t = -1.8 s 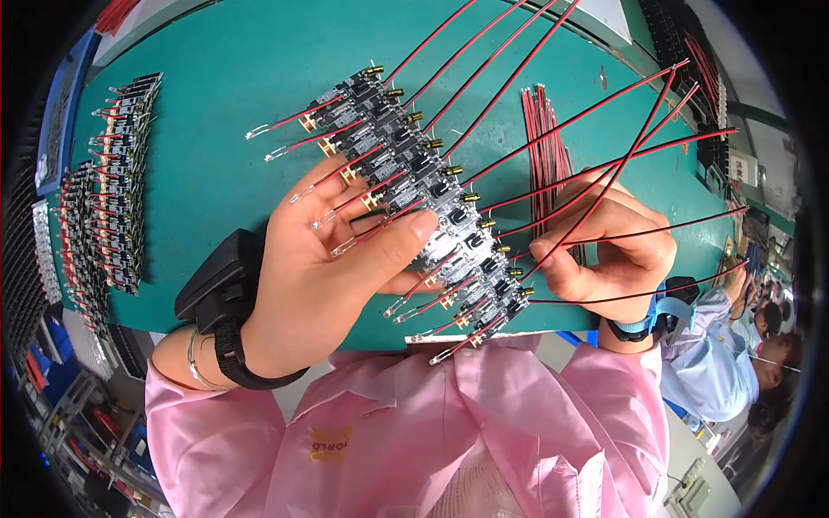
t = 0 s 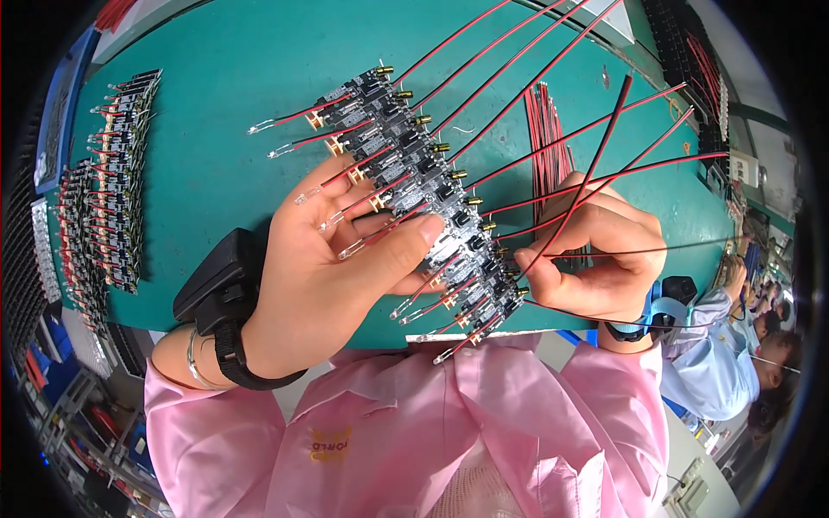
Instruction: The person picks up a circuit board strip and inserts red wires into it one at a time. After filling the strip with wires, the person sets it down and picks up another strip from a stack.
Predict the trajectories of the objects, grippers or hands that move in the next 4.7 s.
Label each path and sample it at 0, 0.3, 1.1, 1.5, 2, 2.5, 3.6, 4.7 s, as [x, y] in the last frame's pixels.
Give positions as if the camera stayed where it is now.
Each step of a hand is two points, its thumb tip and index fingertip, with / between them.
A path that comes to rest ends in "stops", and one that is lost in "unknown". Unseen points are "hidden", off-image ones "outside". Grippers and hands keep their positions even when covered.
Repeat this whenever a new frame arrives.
circuit board strip with long red wires: hidden [424, 207] [424, 205] [418, 205] [421, 210] [417, 194] [505, 176] [680, 193]
single red and black wire: [587, 181] [590, 200] [548, 137] [510, 161] [545, 193] [558, 169] [584, 81] [704, 190]
right hand: [526, 254]/[548, 252] [523, 253]/[545, 251] [658, 166]/[631, 157] [670, 223]/[644, 111] [607, 252]/[637, 196] [589, 255]/[615, 206] [549, 254]/[522, 255] [674, 240]/[665, 239]

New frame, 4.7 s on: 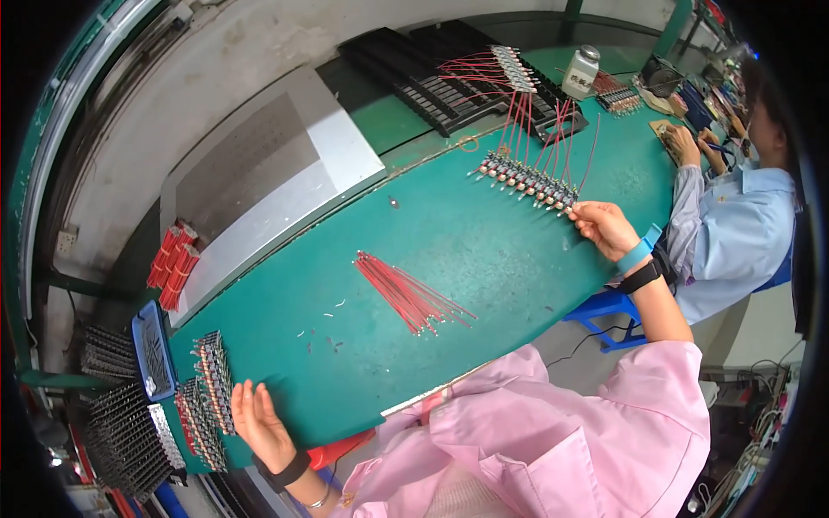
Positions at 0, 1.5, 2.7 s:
circuit board strip with long red wires: [528, 181] [495, 206] [495, 206]
circuit board strip with short LED leads: [216, 381] [222, 381] [302, 338]
left hand: [246, 391]/[240, 381] [239, 425]/[247, 427] [315, 391]/[317, 381]
right hand: [578, 205]/[572, 212] [482, 248]/[477, 248] [358, 226]/[360, 238]

